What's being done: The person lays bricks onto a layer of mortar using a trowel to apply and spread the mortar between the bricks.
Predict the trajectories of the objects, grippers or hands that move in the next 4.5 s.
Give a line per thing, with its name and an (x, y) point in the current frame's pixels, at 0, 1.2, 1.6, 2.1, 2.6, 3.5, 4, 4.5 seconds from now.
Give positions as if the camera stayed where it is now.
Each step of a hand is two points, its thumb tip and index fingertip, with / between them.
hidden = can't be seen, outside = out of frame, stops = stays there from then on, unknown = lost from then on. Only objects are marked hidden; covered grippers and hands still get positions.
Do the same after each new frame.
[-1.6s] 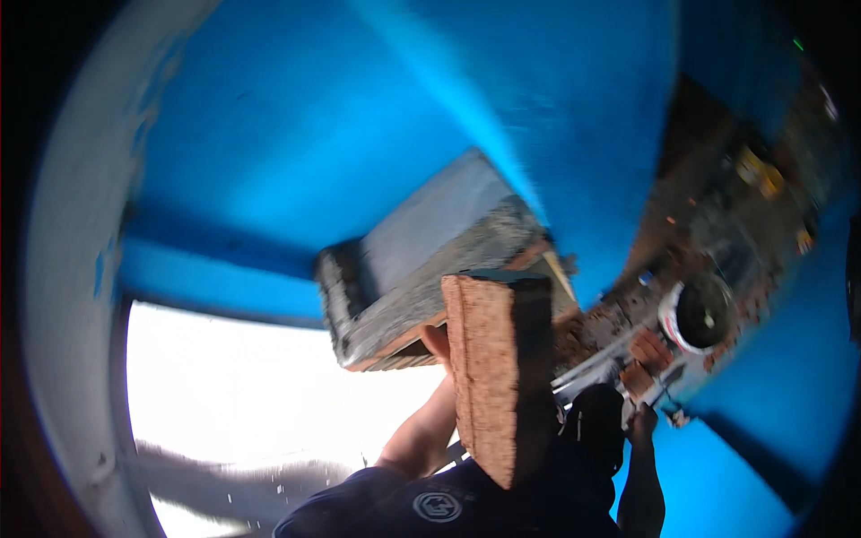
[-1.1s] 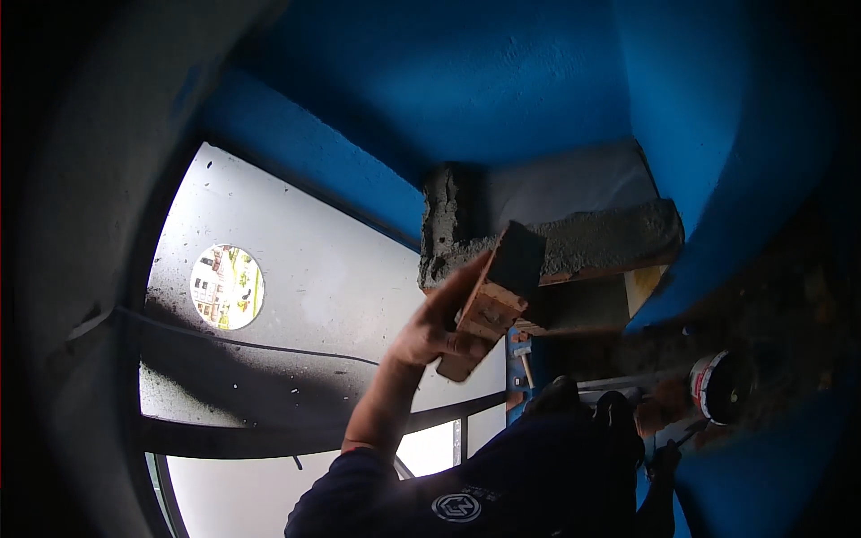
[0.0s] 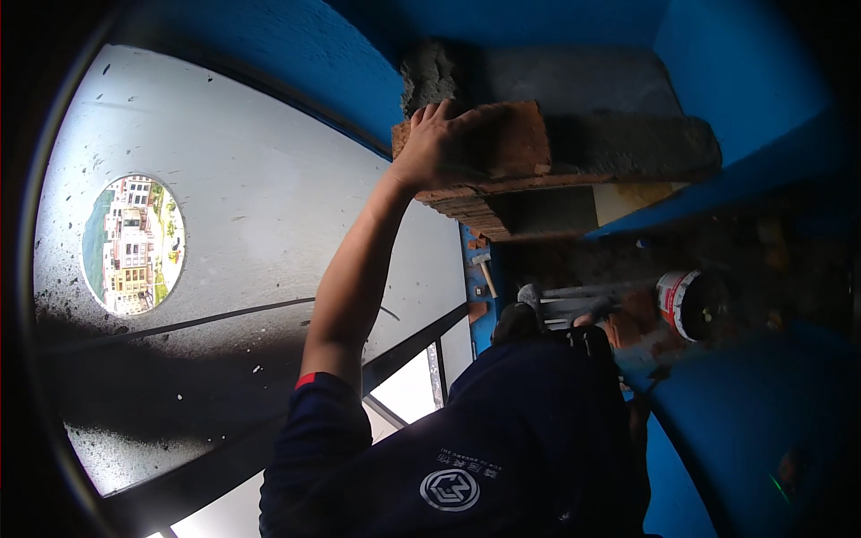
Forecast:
red clay brick: (478, 143) (469, 149) (453, 157) (458, 146) (455, 146) (453, 151) (447, 150) (460, 144)
metal trowel: (657, 377) (692, 248) (611, 164) (539, 88) (464, 103) (459, 102) (468, 92) (458, 101)
left hand: (483, 180)/(488, 110) (435, 173)/(419, 152) (507, 212)/(488, 194) (530, 164)/(478, 133) (517, 156)/(471, 130) (445, 160)/(405, 173) (526, 156)/(476, 139) (538, 153)/(493, 136)
right hand: (628, 400)/(623, 404) (698, 347)/(696, 351) (676, 278)/(660, 248) (626, 195)/(625, 148) (560, 167)/(552, 128) (562, 153)/(545, 116) (569, 140)/(554, 109) (563, 115)/(542, 90)

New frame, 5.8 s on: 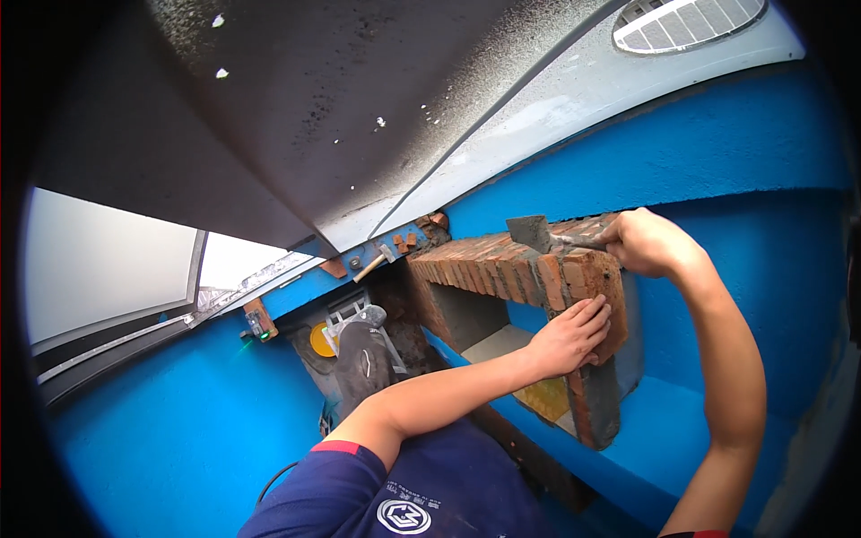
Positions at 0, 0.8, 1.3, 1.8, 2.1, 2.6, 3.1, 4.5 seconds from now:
metal trowel: (552, 241) (558, 235) (659, 259) (634, 311) (536, 275) (527, 242) (534, 237) (580, 456)
right hand: (624, 243)/(605, 243) (623, 246)/(614, 237) (676, 347)/(681, 328) (609, 397)/(618, 376) (504, 391)/(516, 360) (479, 427)/(482, 421) (465, 437)/(464, 434) (511, 449)/(509, 447)

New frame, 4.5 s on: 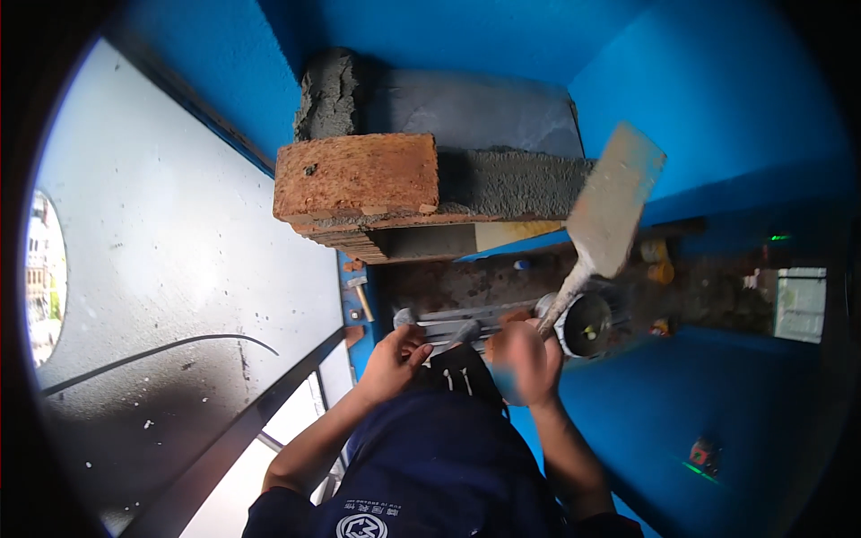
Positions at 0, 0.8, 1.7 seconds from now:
metal trowel: (593, 253) (532, 252) (416, 254)
left hand: (431, 347)/(424, 339) (318, 384)/(315, 385) (320, 388)/(318, 392)
right hand: (514, 338)/(511, 336) (447, 281)/(454, 266) (364, 318)/(367, 317)

